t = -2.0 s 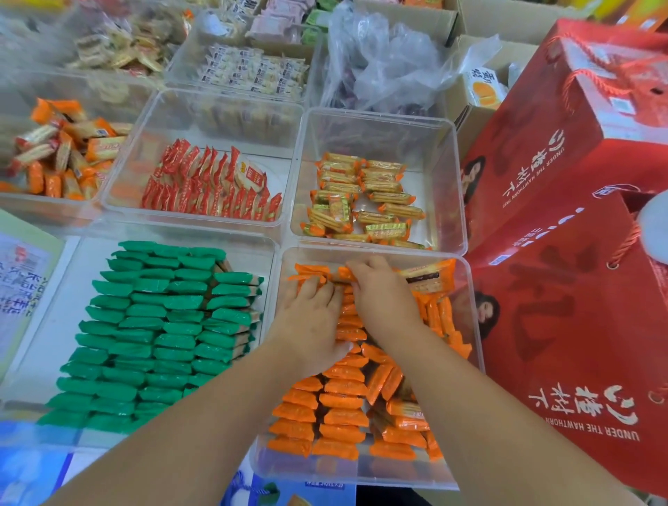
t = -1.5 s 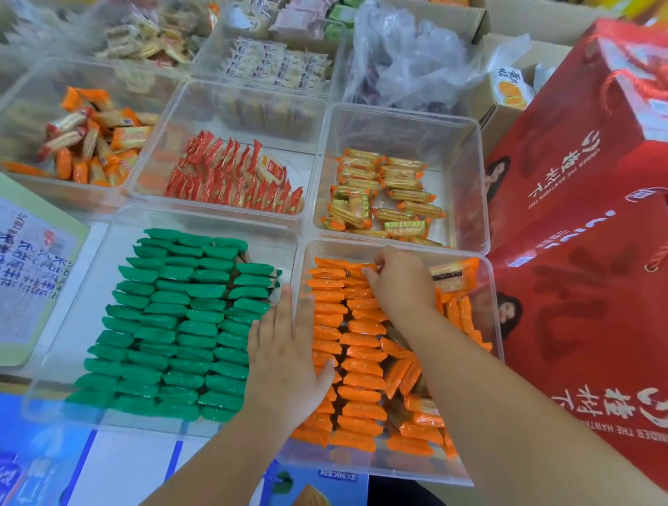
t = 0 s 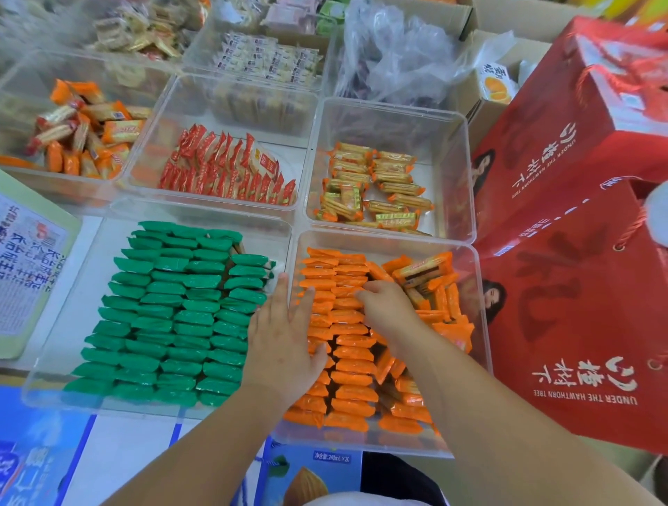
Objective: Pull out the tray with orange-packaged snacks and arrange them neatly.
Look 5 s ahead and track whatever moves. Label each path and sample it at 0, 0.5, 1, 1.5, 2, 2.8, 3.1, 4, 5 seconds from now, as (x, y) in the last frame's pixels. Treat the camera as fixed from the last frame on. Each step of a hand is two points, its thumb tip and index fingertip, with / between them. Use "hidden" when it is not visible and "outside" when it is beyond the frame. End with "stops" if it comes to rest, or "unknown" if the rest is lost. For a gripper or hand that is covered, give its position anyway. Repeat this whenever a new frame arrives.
orange cracker packet: hidden hidden hidden (455, 356) (455, 356) (459, 364) (487, 380) (455, 353) (475, 376)
left hand: (327, 342)/(306, 282) (327, 343)/(306, 284) (326, 342)/(308, 287) (357, 385)/(347, 351) (363, 433)/(361, 396) (412, 415)/(413, 384) (421, 413)/(400, 387) (435, 424)/(408, 414) (414, 378)/(399, 367)
right hand: (358, 292)/(360, 302) (351, 260)/(359, 286) (355, 299)/(360, 290) (438, 414)/(430, 389) (432, 408)/(415, 370) (420, 385)/(422, 377) (468, 374)/(482, 366) (455, 352)/(463, 337) (477, 379)/(488, 369)

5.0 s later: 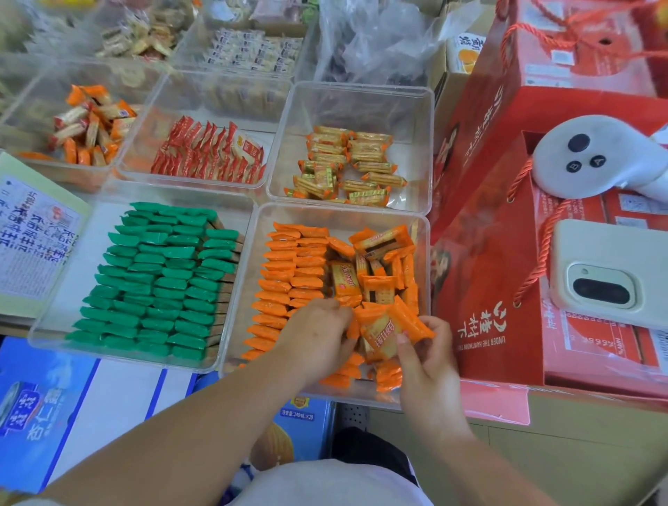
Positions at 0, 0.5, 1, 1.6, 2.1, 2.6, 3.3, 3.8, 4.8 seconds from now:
orange cracker packet: (391, 329) (408, 326) (407, 322) (393, 326) (312, 243) (296, 246) (296, 246) (296, 246) hidden
bunch of orange cracker packets: hidden hidden (361, 301) (308, 274) (283, 312) (280, 313) (286, 314) (286, 314) hidden
bunch of orange cracker packets: hidden hidden hidden (396, 274) (396, 274) (379, 266) (373, 272) (377, 268) (281, 230)
left hand: (355, 337)/(343, 328) (393, 343)/(386, 286) (391, 340)/(396, 302) (323, 297)/(302, 248) (293, 340)/(278, 301) (275, 346)/(244, 286) (264, 315)/(225, 273) (248, 305)/(223, 276) (242, 303)/(222, 274)
right hand: (401, 334)/(408, 324) (407, 338)/(417, 329) (413, 332)/(419, 322) (408, 329)/(410, 312) (316, 226)/(317, 231) (346, 265)/(359, 247) (349, 288)/(366, 263) (350, 280)/(365, 264) (236, 270)/(256, 225)

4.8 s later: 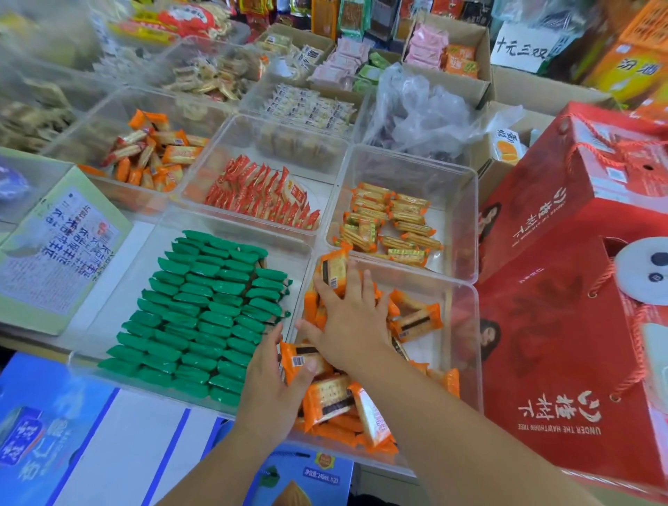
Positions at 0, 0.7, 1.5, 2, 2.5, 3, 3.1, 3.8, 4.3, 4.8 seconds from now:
bunch of orange cracker packets: (336, 280) (340, 298) stops
orange cracker packet: hidden (379, 405) (403, 388) (390, 403) (392, 406) (392, 406) (392, 406) (392, 406) (392, 406) hidden
orange cracker packet: hidden (371, 372) (357, 373) (361, 369) (412, 380) (394, 396) stops
orange cracker packet: hidden (424, 380) (424, 380) (424, 380) (424, 380) (424, 388) (423, 390) (419, 372) (404, 369) (398, 380)
left hand: (314, 355)/(281, 318) (366, 403)/(363, 355) (338, 430)/(343, 390) (350, 404)/(345, 366) (398, 381)/(399, 371) (381, 384)/(399, 377) (374, 383)/(390, 379) (370, 394)/(390, 372) (380, 394)/(391, 376) (380, 392)/(389, 365)
right hand: (298, 317)/(318, 274) (355, 417)/(368, 371) (393, 395)/(384, 378) (388, 405)/(375, 390) (395, 417)/(384, 395) (443, 398)/(432, 401) (441, 380)/(428, 376) (420, 373)/(424, 362) (403, 373)/(399, 362) (387, 345)/(397, 321)

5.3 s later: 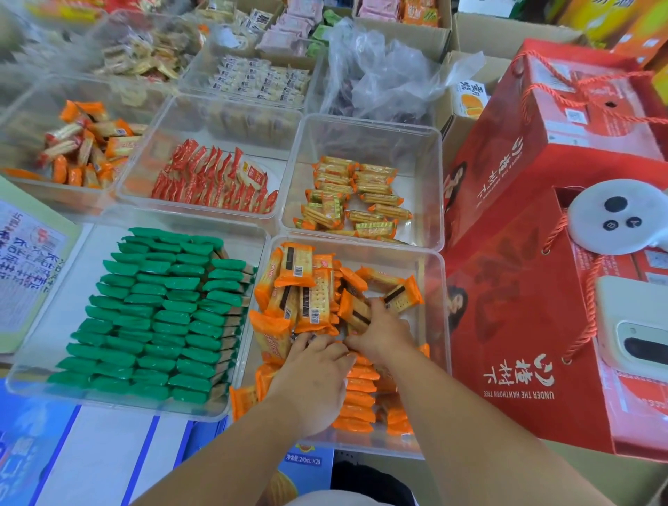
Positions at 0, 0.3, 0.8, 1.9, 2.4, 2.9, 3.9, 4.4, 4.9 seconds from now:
orange cracker packet: (357, 311) (363, 307) (373, 320) (382, 305) (356, 305) (357, 314) (355, 323) hidden hidden
orange cracker packet: (353, 279) (353, 279) (353, 279) (353, 279) (353, 279) (353, 279) (356, 285) (359, 310) (358, 314)
left hand: (347, 370)/(356, 346) (346, 370)/(355, 349) (347, 374)/(356, 348) (351, 378)/(358, 335) (348, 375)/(358, 337) (344, 382)/(356, 340) (352, 388)/(359, 330) (351, 388)/(365, 321) (354, 390)/(366, 316)
right hand: (344, 336)/(367, 303) (363, 324)/(377, 300) (378, 342)/(380, 314) (386, 309)/(390, 302) (350, 308)/(350, 297) (347, 319)/(351, 315) (361, 285)/(355, 276) (367, 311)/(350, 302) (403, 349)/(385, 336)

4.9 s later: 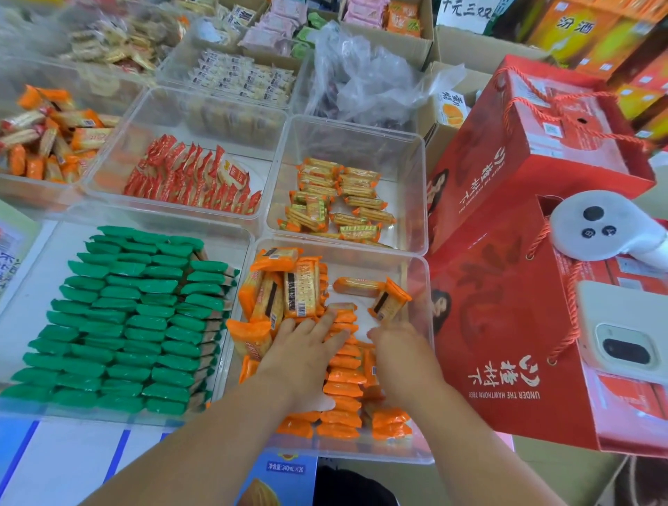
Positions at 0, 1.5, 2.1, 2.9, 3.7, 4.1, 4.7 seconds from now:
orange cracker packet: (390, 300) (390, 300) (390, 300) (388, 295) (353, 283) (354, 298) hidden
left hand: (340, 395)/(352, 320) (338, 397)/(350, 323) (343, 349)/(346, 293) (340, 351)/(346, 300) (340, 352)/(344, 305) (345, 338)/(349, 282) (342, 330)/(342, 275)
right hand: (388, 352)/(370, 339) (355, 295)/(341, 284) (344, 296)/(335, 295) (385, 304)/(378, 277) (348, 286)/(351, 268) (377, 293)/(369, 276) (360, 320)/(367, 301)

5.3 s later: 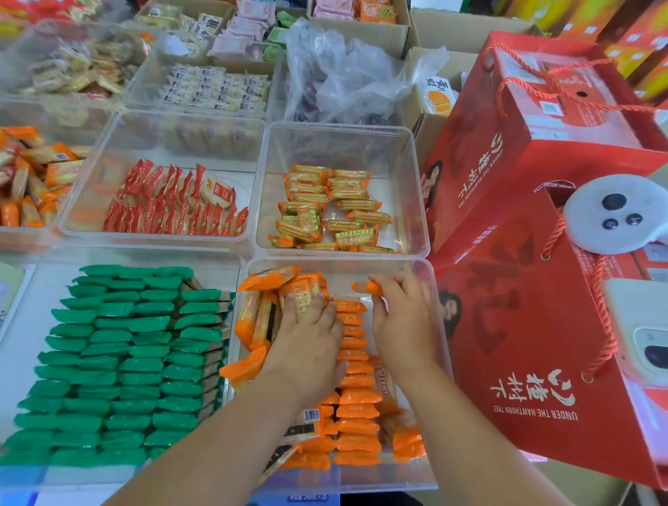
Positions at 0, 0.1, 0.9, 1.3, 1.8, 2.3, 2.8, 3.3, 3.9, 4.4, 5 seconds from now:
orange cracker packet: (367, 288) (360, 282) (343, 293) (347, 290) (345, 296) stops
orange cracker packet: (279, 459) (279, 459) (279, 459) (260, 469) (199, 470) (330, 357) (378, 277) (352, 280) (343, 278) (336, 285) (339, 283)
left hand: (351, 354)/(341, 306) (350, 356)/(343, 311) (277, 437)/(254, 388) (269, 479)/(251, 420) (199, 485)/(197, 429) (289, 386)/(273, 335) (378, 332)/(359, 276) (363, 355)/(350, 294) (268, 366)/(235, 342) (276, 372)/(246, 347) (274, 373)/(240, 353)
right hand: (381, 298)/(372, 278) (373, 291)/(360, 271) (334, 290)/(343, 293) (334, 284)/(353, 291) (321, 380)/(315, 375) (352, 347)/(341, 343) (386, 288)/(389, 274) (351, 284)/(348, 268) (349, 268)/(346, 295) (340, 279)/(340, 294) (383, 306)/(364, 325)

